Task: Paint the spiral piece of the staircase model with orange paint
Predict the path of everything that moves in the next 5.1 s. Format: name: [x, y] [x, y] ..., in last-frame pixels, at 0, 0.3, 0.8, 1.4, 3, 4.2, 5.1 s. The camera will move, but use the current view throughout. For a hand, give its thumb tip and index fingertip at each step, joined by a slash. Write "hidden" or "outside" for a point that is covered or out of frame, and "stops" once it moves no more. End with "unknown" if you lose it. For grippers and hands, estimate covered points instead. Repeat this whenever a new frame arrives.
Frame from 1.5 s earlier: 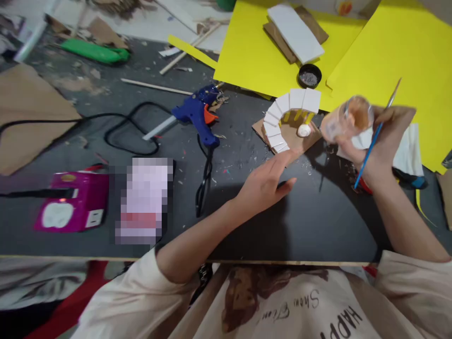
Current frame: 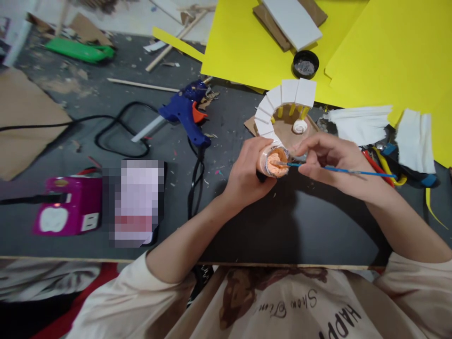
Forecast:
small jar of orange paint: [275, 162] [275, 161] [275, 159] [275, 159] [227, 133] stops
blue paintbrush: [336, 169] [337, 147] [336, 142] [331, 145] [386, 107] [369, 131] [380, 113]
left hand: [276, 169]/[275, 145] [271, 171]/[274, 143] [269, 171]/[273, 142] [271, 171]/[275, 143] [274, 176]/[275, 144] [277, 177]/[296, 161] [277, 173]/[287, 165]
right hand: [297, 169]/[294, 161] [323, 153]/[323, 147] [333, 143]/[328, 139] [329, 148]/[323, 148] [371, 110]/[380, 106] [364, 131]/[354, 129] [362, 116]/[358, 112]

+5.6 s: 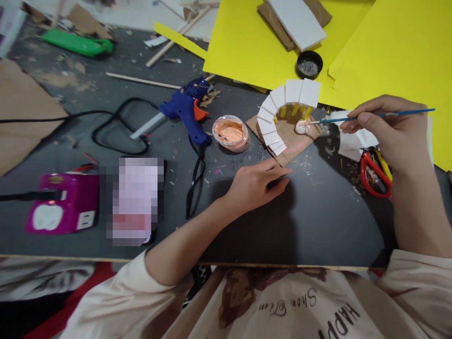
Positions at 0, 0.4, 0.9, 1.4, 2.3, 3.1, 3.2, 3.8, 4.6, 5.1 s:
blue paintbrush: [370, 117] [379, 118] [372, 119] [376, 122] [378, 126] [376, 124] [377, 124] [372, 123] [368, 124] [383, 122]
right hand: [353, 116]/[350, 116] [358, 117]/[354, 119] [354, 119]/[348, 118] [355, 121]/[348, 123] [361, 126]/[351, 129] [357, 121]/[351, 126] [358, 122]/[352, 127] [356, 121]/[350, 125] [352, 122]/[347, 124] [366, 122]/[360, 125]

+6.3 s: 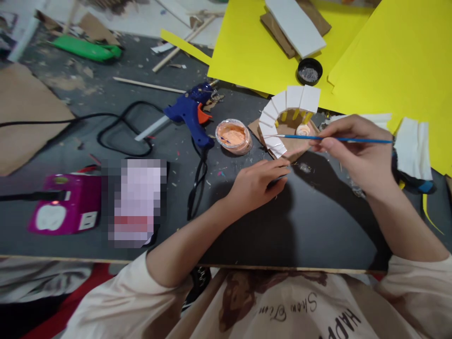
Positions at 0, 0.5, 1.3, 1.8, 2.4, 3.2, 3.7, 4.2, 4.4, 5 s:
blue paintbrush: [331, 139] [271, 129] [379, 141] [349, 159] [352, 161] [349, 161] [353, 160] [357, 159] [345, 161] [341, 166]
right hand: [323, 138]/[322, 136] [254, 132]/[252, 137] [351, 134]/[345, 134] [328, 154]/[322, 151] [332, 155]/[323, 156] [330, 153]/[321, 153] [332, 152]/[324, 153] [332, 153]/[325, 153] [328, 154]/[322, 154] [326, 158]/[319, 158]

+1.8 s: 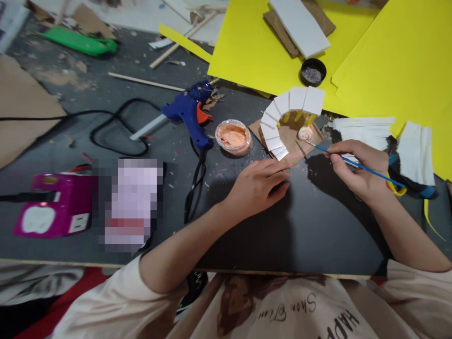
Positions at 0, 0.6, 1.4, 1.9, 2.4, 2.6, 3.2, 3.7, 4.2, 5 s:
blue paintbrush: [353, 163] [356, 166] [352, 165] [357, 165] [362, 164] [349, 165] [344, 170] [356, 169] [290, 137] [358, 168]
left hand: [286, 183]/[290, 178] [285, 183]/[289, 179] [285, 183]/[289, 179] [285, 182]/[289, 179] [284, 182]/[288, 179] [285, 182]/[289, 179] [285, 182]/[289, 179] [285, 182]/[288, 179] [286, 181]/[290, 177] [278, 173]/[287, 159]
right hand: [331, 157]/[325, 154] [335, 158]/[326, 159] [333, 157]/[324, 156] [336, 155]/[327, 157] [336, 157]/[329, 156] [332, 158]/[325, 157] [329, 161]/[322, 162] [334, 160]/[327, 162] [262, 138]/[259, 142] [340, 158]/[331, 155]

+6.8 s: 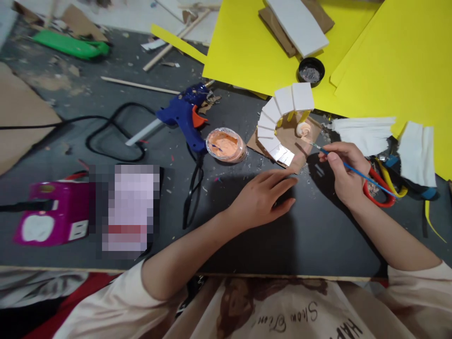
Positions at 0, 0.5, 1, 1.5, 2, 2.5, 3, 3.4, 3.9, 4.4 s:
blue paintbrush: [349, 168] [338, 176] [323, 176] [326, 175] [337, 171] [333, 175] [328, 176] [331, 175] [337, 175] [340, 166]
right hand: [329, 153]/[323, 150] [313, 153]/[309, 153] [310, 151]/[304, 157] [309, 151]/[306, 156] [313, 149]/[308, 148] [314, 148]/[304, 148] [313, 148]/[305, 150] [310, 149]/[306, 148] [315, 150]/[309, 148] [312, 148]/[308, 147]

